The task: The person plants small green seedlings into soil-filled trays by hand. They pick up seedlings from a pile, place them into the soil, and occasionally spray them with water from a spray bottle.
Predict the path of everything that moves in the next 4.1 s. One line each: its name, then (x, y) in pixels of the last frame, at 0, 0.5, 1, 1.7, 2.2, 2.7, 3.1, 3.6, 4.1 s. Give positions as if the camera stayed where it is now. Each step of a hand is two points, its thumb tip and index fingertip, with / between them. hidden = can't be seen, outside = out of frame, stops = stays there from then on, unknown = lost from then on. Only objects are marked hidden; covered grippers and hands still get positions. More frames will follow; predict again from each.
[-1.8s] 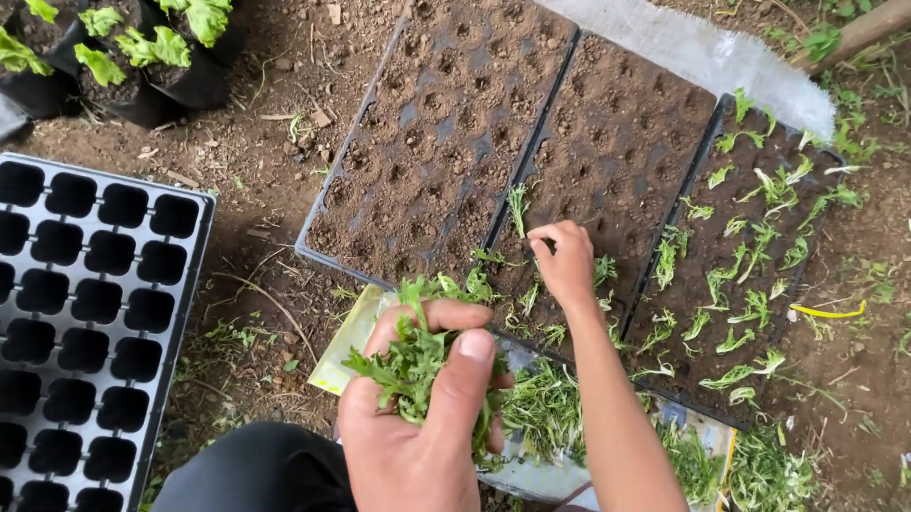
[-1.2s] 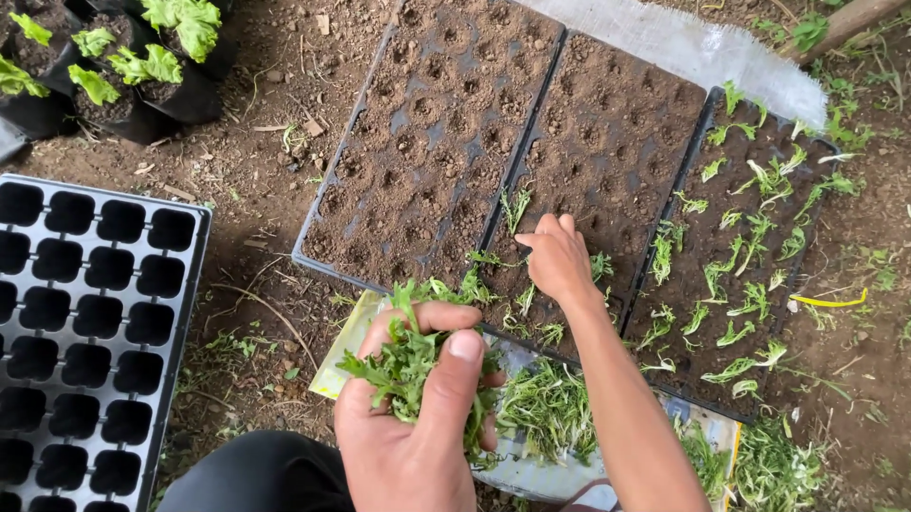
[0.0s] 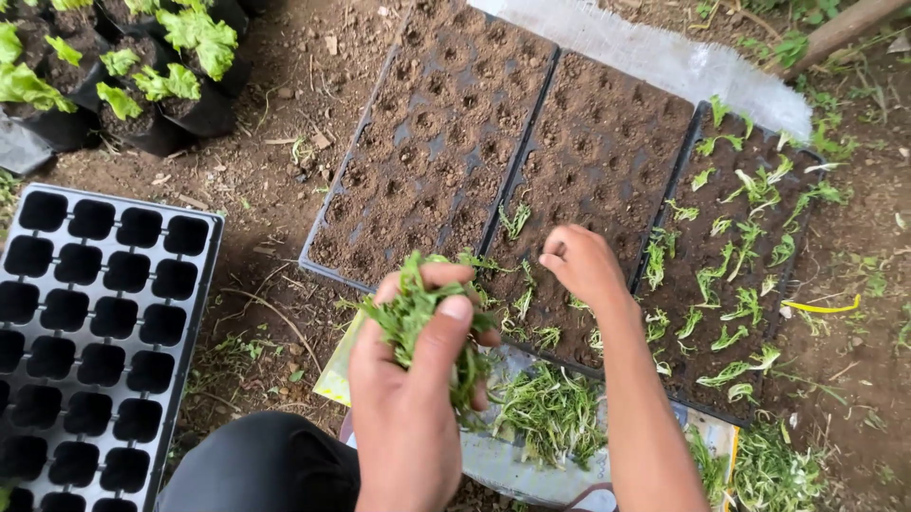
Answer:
bunch of green seedlings: (420, 321) (499, 396) (514, 429) (466, 413) (456, 416) (535, 435) (529, 405) (533, 365) (526, 358)
long green seedling: hidden hidden hidden (531, 471) (761, 437) (581, 331) (560, 334) (531, 317) (533, 312)
left hand: (463, 302)/(466, 281) (477, 334)/(516, 304) (499, 375)/(545, 353) (449, 362)/(448, 333) (462, 361)/(456, 335) (618, 442)/(602, 425) (594, 396)/(581, 363) (592, 360)/(552, 351) (587, 348)/(569, 372)
right hand: (542, 260)/(544, 261) (629, 479)/(621, 442) outside outside outside (612, 459)/(626, 428) (601, 419)/(607, 416) (597, 367)/(602, 364) (602, 366)/(608, 366)

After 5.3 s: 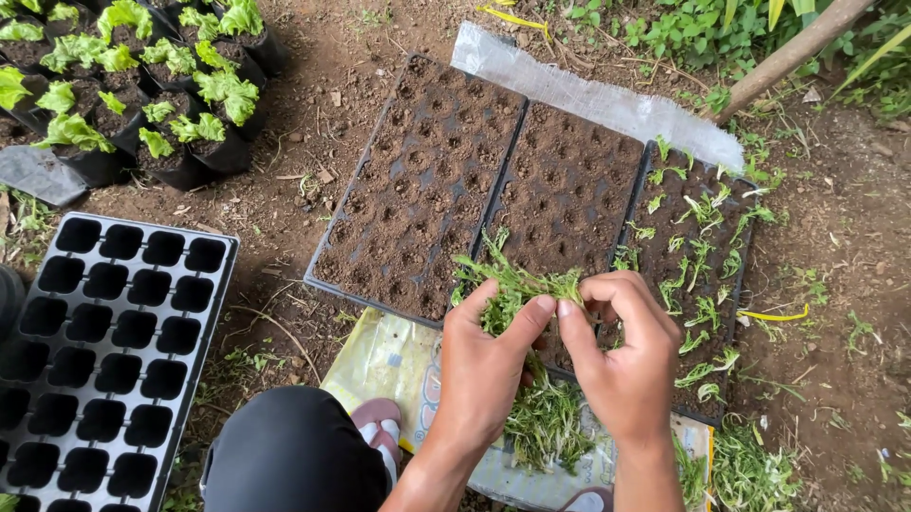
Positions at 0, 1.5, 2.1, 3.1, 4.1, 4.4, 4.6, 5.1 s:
bunch of green seedlings: (504, 307) (509, 310) (465, 296) (448, 294) (446, 297) (458, 293) (465, 288) (470, 299)
small green seedling: hidden (586, 297) (610, 280) (532, 241) (514, 248) (519, 250) stops
long green seedling: (512, 277) (511, 278) (443, 271) (431, 267) (429, 270) (442, 265) (450, 261) (459, 270)
left hand: (549, 298)/(520, 320) (548, 307)/(551, 310) (493, 283)/(493, 293) (484, 270)/(474, 289) (479, 271)/(472, 286) (493, 272)/(486, 287) (500, 272)/(495, 285) (509, 280)/(499, 293)
right hand: (570, 300)/(577, 306) (564, 318)/(560, 292) (598, 300)/(599, 291) (525, 263)/(529, 259) (534, 286)/(522, 272) (544, 283)/(526, 269) (552, 284)/(539, 265) (547, 292)/(522, 281)

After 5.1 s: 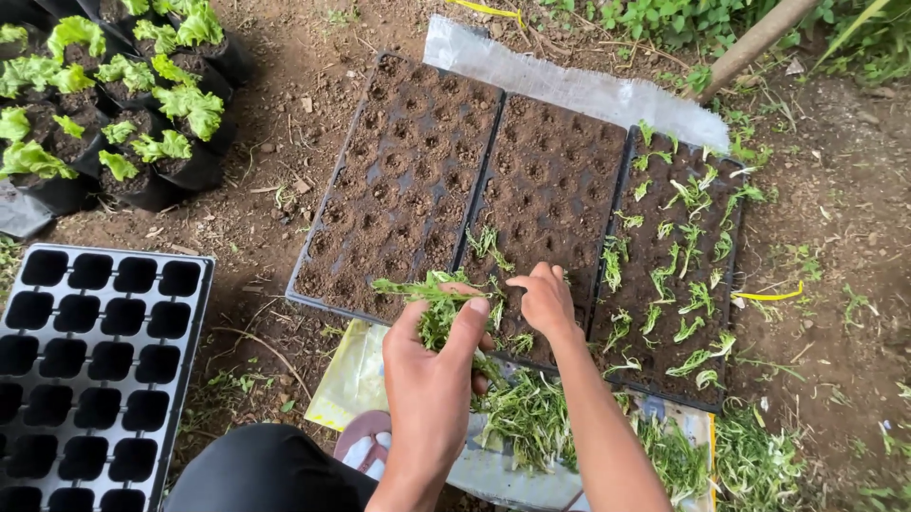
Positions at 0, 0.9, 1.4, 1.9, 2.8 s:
bunch of green seedlings: (440, 320) (464, 313) (503, 338) (505, 346) (469, 315)
long green seedling: (426, 290) (457, 284) (507, 309) (560, 290) (571, 255)
left hand: (478, 297)/(471, 311) (500, 301)/(502, 299) (537, 338)/(535, 321) (551, 347)/(555, 341) (504, 305)/(518, 300)
right hand: (533, 292)/(507, 283) (539, 264)/(538, 251) (535, 349)/(533, 318) (571, 325)/(569, 319) (558, 261)/(557, 257)

